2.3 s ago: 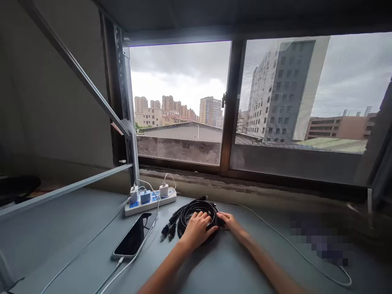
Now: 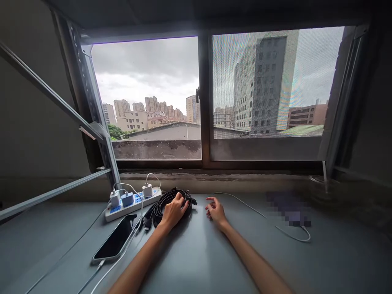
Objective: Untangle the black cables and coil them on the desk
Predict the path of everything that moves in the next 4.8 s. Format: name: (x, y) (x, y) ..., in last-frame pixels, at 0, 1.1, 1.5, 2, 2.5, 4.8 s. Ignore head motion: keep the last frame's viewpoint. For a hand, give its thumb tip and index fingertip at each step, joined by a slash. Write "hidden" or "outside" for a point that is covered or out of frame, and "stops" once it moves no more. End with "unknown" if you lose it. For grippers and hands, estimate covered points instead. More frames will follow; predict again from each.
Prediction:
black HDMI cable: (176, 203) (169, 169) (194, 156) (208, 150) (202, 152) (216, 177)
left hand: (187, 201)/(185, 206) (158, 168)/(159, 182) (191, 144)/(194, 152) (193, 138)/(194, 146) unknown
right hand: (206, 203)/(206, 200) (205, 192)/(203, 200) (202, 151)/(196, 148) (228, 139)/(229, 132) (266, 136)/(267, 130) (279, 137)/(281, 133)

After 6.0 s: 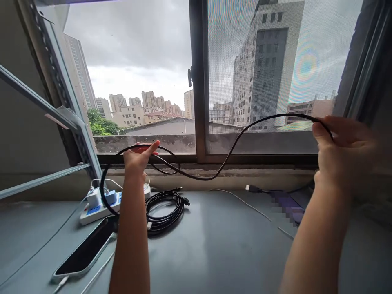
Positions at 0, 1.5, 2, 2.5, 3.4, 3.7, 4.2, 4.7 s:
black HDMI cable: (199, 173) (200, 182) (206, 173) (203, 173) (220, 166) (218, 161) (206, 167) (212, 153)
left hand: (160, 143)/(151, 147) (149, 133)/(162, 151) (157, 139)/(161, 153) unknown
right hand: (310, 127)/(326, 117) (277, 123)/(278, 123) (278, 122)/(279, 121) (197, 162)/(195, 137) (234, 131)/(232, 125) (238, 126)/(236, 118) (217, 128)/(213, 131) (224, 138)/(219, 124)

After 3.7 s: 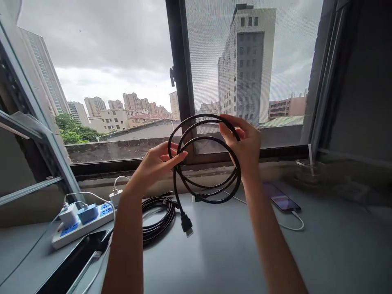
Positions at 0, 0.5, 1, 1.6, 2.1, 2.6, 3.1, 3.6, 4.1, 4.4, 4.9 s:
black HDMI cable: (205, 162) (193, 168) (197, 154) (189, 132) (219, 137) (194, 123) (192, 134) (187, 148) (191, 149) (203, 152) (204, 157)
left hand: (187, 154)/(182, 152) (176, 142)/(178, 140) unknown
right hand: (221, 126)/(219, 118) (200, 129)/(197, 131) (208, 137)/(203, 125) (211, 130)/(209, 125) (233, 120)/(237, 99) (217, 124)/(215, 103) (206, 130)/(214, 106) (205, 129)/(200, 114) (211, 127)/(204, 117) (213, 127)/(212, 123) (210, 132)/(209, 128)

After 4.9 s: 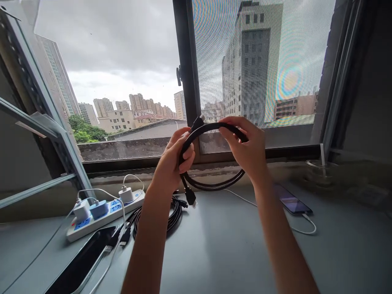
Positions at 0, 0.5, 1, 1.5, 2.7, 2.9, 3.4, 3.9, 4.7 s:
black HDMI cable: (213, 155) (212, 161) (210, 172) (207, 173) (217, 153) (215, 164) (210, 201) (213, 202) (214, 205)
left hand: (191, 136)/(193, 131) (194, 126)/(211, 146) (203, 138)/(204, 153) (204, 141)/(201, 156) (208, 154)/(206, 157) (203, 160)/(201, 163) (205, 191)/(201, 194) (191, 167)/(187, 171) (121, 141)/(127, 145)
right hand: (219, 129)/(218, 125) (214, 130)/(210, 128) (210, 139)/(208, 139) (211, 136)/(206, 147) (223, 123)/(229, 124) (215, 143)/(220, 137) (218, 188)/(221, 186) (219, 187)/(221, 186) (208, 163)/(206, 162)

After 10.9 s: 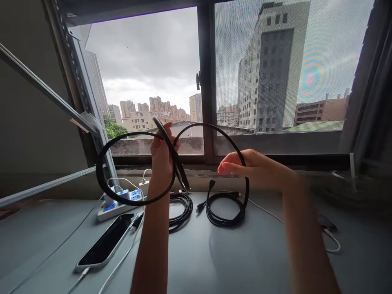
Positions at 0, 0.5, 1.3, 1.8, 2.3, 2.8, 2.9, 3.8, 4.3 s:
black HDMI cable: (175, 159) (205, 153) (226, 163) (222, 152) (227, 157) (215, 157) (212, 151) (237, 146) (226, 130)
left hand: (172, 127)/(171, 126) (168, 130)/(170, 132) (196, 146)/(205, 145) (200, 133)/(194, 118) (215, 141)/(205, 125) (195, 134)/(185, 154) (192, 134)/(180, 154) (252, 175)/(260, 185) (208, 135)/(213, 141)
right hand: (221, 169)/(219, 175) (292, 113)/(283, 109) (264, 122)/(269, 97) (237, 147)/(240, 111) (223, 160)/(218, 139) (223, 141)/(222, 135) (222, 139)/(221, 135) (238, 142)/(235, 126) (242, 132)/(237, 128)

